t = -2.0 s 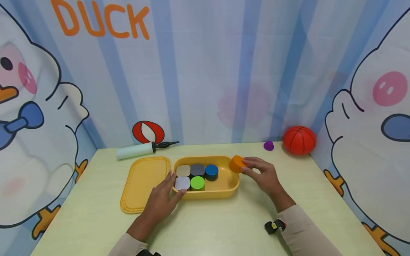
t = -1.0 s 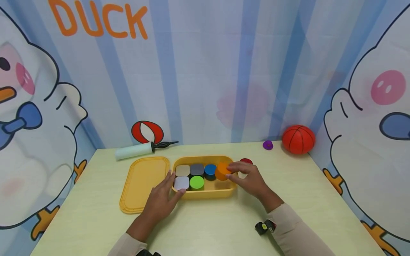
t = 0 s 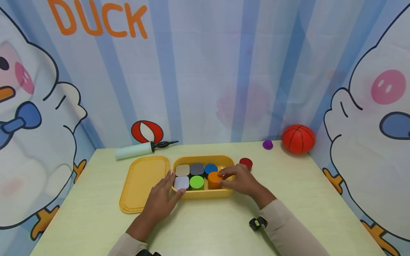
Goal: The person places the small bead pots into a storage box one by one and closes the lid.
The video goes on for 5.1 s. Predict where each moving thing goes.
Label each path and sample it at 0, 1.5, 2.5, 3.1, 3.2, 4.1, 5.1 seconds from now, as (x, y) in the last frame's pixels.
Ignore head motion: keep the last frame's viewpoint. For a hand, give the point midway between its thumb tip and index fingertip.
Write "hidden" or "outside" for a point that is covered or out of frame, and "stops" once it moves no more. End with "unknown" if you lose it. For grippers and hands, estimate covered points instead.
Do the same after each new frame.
right hand: (217, 175) (220, 169) (240, 158) (241, 159) (241, 160) (242, 160) (242, 153)

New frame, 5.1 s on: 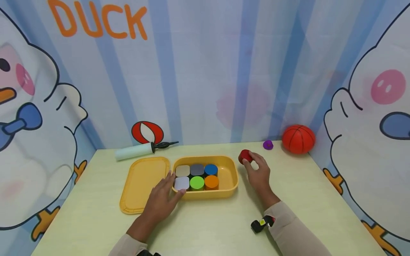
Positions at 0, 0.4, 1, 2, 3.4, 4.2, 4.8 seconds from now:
red round bead pot: (245, 157) (242, 154) (231, 156) (224, 166) (224, 170) stops
right hand: (242, 154) (240, 152) (230, 154) (223, 163) (223, 166) (223, 163) (220, 162)

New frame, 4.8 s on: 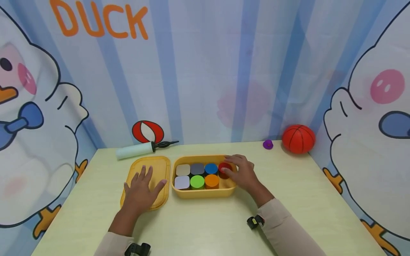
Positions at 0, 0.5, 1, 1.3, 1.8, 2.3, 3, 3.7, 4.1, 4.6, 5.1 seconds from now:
yellow storage box lid: (147, 182) (147, 182) (147, 182) (147, 182) (147, 182) (147, 182) (147, 183) (147, 182) (146, 180) (141, 172) (145, 171)
left hand: (162, 170) (148, 172) (144, 175) (141, 175) (140, 177) (141, 178) (141, 178) (141, 178) (139, 175) (132, 169) (137, 166)
right hand: (220, 161) (208, 164) (188, 167) (175, 172) (160, 183) (155, 199) (159, 203) (159, 201) (159, 197) (158, 191) (166, 178)

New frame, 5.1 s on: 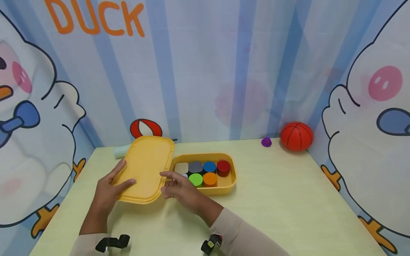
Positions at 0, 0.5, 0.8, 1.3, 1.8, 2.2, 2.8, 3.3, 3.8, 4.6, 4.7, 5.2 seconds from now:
yellow storage box lid: (143, 170) (154, 172) (160, 167) (172, 156) (176, 158) (179, 153) (184, 145) (189, 143) (194, 150) (199, 160) (201, 161) (203, 165)
left hand: (135, 164) (144, 165) (141, 163) (153, 164) (151, 164) (155, 160) (158, 153) (162, 150) (166, 151) (173, 164) (174, 165) (177, 170)
right hand: (164, 177) (170, 174) (176, 169) (190, 158) (207, 147) (209, 145) (216, 138) (222, 138) (226, 140) (226, 157) (227, 158) (229, 163)

